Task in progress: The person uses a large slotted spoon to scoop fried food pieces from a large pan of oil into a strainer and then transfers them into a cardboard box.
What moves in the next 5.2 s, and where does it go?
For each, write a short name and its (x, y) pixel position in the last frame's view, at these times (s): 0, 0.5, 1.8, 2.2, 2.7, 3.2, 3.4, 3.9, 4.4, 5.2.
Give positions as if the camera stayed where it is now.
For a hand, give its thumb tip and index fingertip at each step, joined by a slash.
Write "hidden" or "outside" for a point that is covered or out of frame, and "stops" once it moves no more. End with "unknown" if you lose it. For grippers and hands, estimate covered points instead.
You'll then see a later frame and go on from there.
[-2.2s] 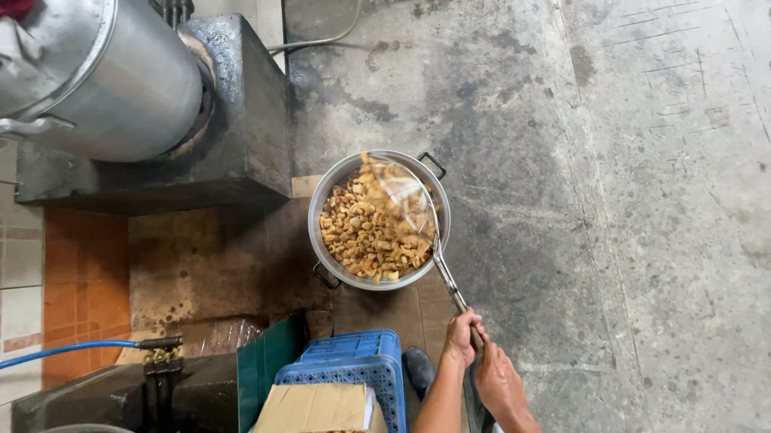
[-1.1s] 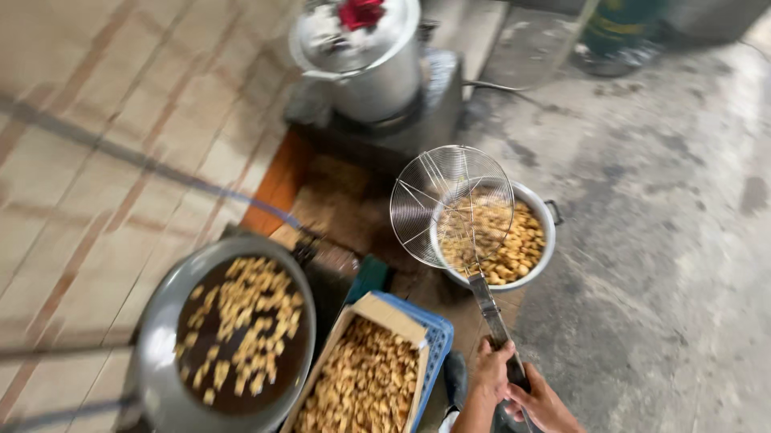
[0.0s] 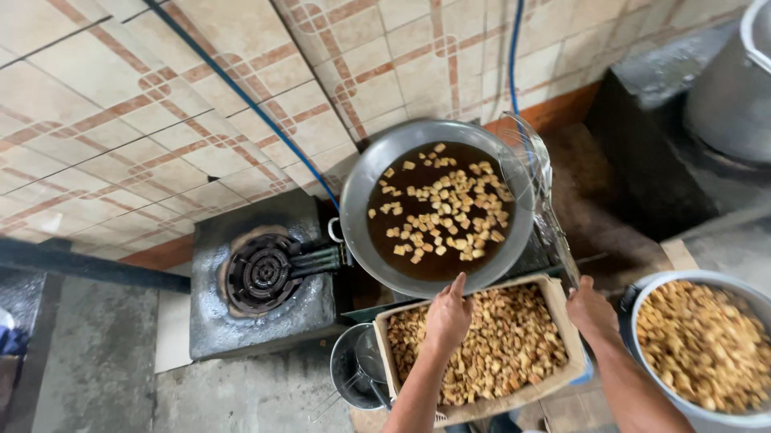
large wire skimmer with long handle: (543, 204) (449, 172) (498, 217) (463, 260) (405, 241) (466, 237) (509, 239) (472, 231) (441, 199) (413, 237)
batch of golden fried food pieces: (448, 210) (448, 210) (454, 247) (446, 247) (403, 226) (467, 216) (516, 213) (476, 214) (448, 188) (414, 212)
left hand: (468, 302)/(458, 275) (436, 272)/(427, 253) (409, 289)/(403, 270) (397, 294)/(394, 274) (400, 279)/(390, 249) (417, 283)/(408, 253) (430, 282)/(422, 251) (420, 292)/(415, 261) (404, 287)/(395, 256) (440, 306)/(441, 307)
right hand: (572, 287)/(584, 285) (512, 216)/(512, 204) (577, 270)/(582, 271) (508, 335)/(512, 329) (437, 324)/(440, 331) (487, 338)/(489, 345) (527, 335)/(533, 338) (487, 304)/(492, 311) (449, 269)/(453, 278) (431, 341)/(438, 346)

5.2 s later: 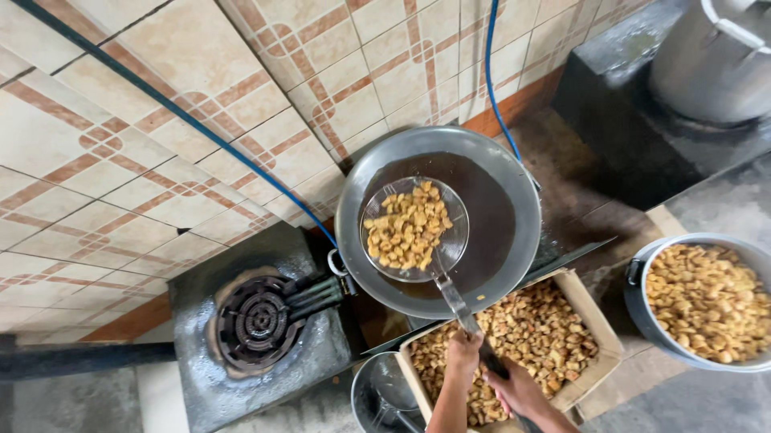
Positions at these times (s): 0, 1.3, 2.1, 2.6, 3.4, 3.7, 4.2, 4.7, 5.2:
large wire skimmer with long handle: (432, 261) (513, 314) (505, 299) (484, 292) (511, 276) (507, 324) (501, 334) stops
batch of golden fried food pieces: (407, 227) (480, 281) (470, 261) (460, 259) (489, 233) (474, 280) (474, 291) stops
left hand: (481, 331)/(480, 331) (572, 380)/(577, 384) (561, 371)/(566, 375) (518, 354)/(523, 367) (550, 359)/(551, 360) (554, 397)/(562, 402) (543, 404)/(544, 407) (541, 409)/(541, 414) (539, 409)/(540, 415)
right hand: (485, 374)/(491, 377) outside/(594, 432) (585, 424)/(592, 422) (539, 408)/(548, 416) (566, 401)/(570, 399) outside outside outside outside

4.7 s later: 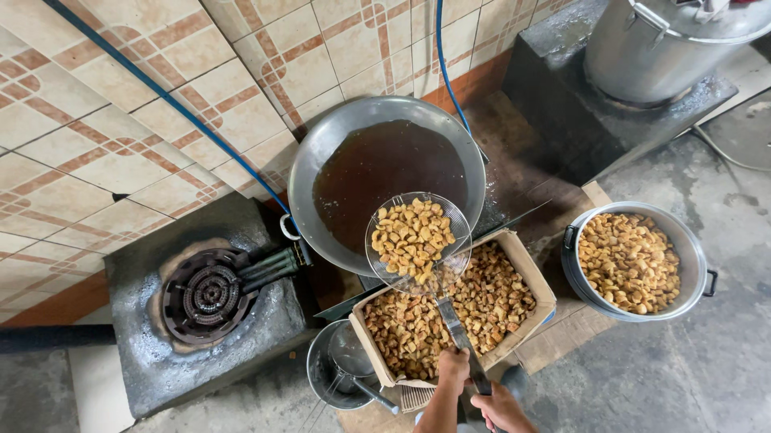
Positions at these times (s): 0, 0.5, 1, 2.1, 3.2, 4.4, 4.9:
right hand: (471, 400)/(464, 384) (474, 398)/(464, 385) (483, 399)/(472, 384) (485, 403)/(473, 388) (482, 404)/(480, 400) stops

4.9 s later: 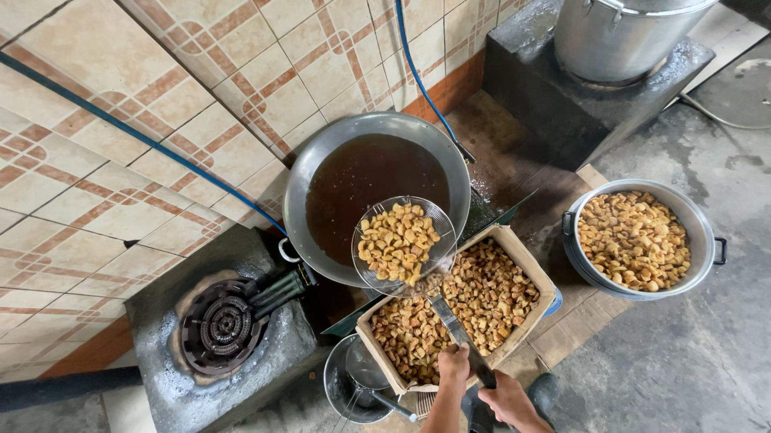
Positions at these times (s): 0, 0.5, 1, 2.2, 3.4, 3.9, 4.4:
large wire skimmer with long handle: (426, 281) (425, 283) (424, 288) (651, 285) (663, 280) (672, 273) (617, 239)
batch of golden fried food pieces: (398, 242) (395, 242) (396, 251) (702, 239) hidden hidden hidden
left hand: (465, 342)/(470, 351) (463, 341)/(470, 347) (462, 343)/(467, 349) (667, 356)/(676, 363) (676, 319)/(684, 327) (705, 325)/(707, 335) (703, 366)/(700, 370)
right hand: (482, 393)/(488, 392) (479, 393)/(486, 394) (477, 396)/(482, 393) (667, 403)/(674, 413) (669, 356)/(682, 353) (703, 368)/(702, 369) outside

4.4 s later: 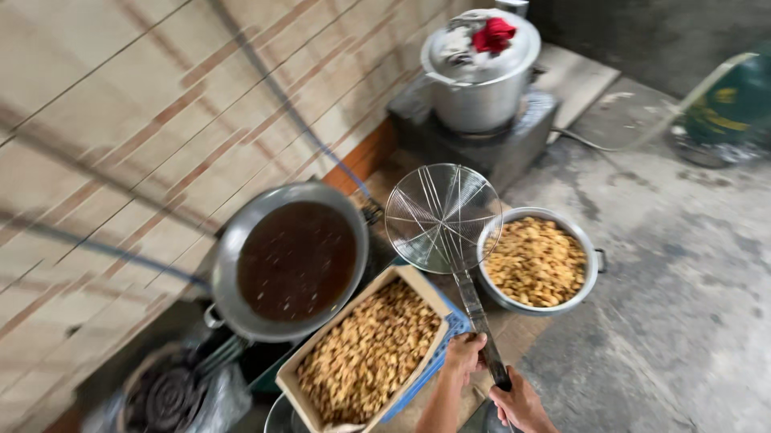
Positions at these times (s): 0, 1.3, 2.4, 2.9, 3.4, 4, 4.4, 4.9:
large wire skimmer with long handle: (455, 255) (339, 390) (338, 384) (336, 391) stops
round fine-mesh strainer: (285, 415) (285, 415) (285, 415) (285, 415) (271, 413) (287, 415) (236, 412) (202, 429)
left hand: (484, 336)/(486, 340) outside (331, 412)/(317, 411) outside outside outside outside outside
right hand: (493, 390)/(497, 387) outside (342, 403)/(351, 381) outside outside outside outside outside

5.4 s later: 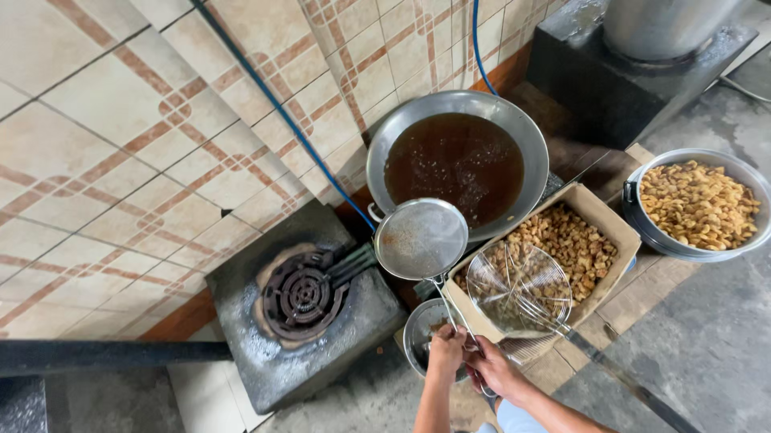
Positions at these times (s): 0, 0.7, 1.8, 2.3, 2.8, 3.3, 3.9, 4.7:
round fine-mesh strainer: (425, 248) (500, 152) (450, 175) (418, 185) (436, 160) (525, 122) (460, 145) (420, 191)
left hand: (463, 328)/(468, 331) (483, 218)/(474, 200) (436, 212)/(432, 191) (427, 211)/(423, 190) (435, 208)/(433, 191) (457, 193)/(457, 174) (440, 197)/(441, 180) (431, 210)/(431, 191)
right hand: (467, 357)/(463, 352) (543, 223)/(544, 205) (479, 219)/(481, 209) (457, 231)/(458, 221) (470, 216)/(472, 204) (547, 180)/(551, 164) (494, 191)/(494, 178) (467, 233)/(467, 221)

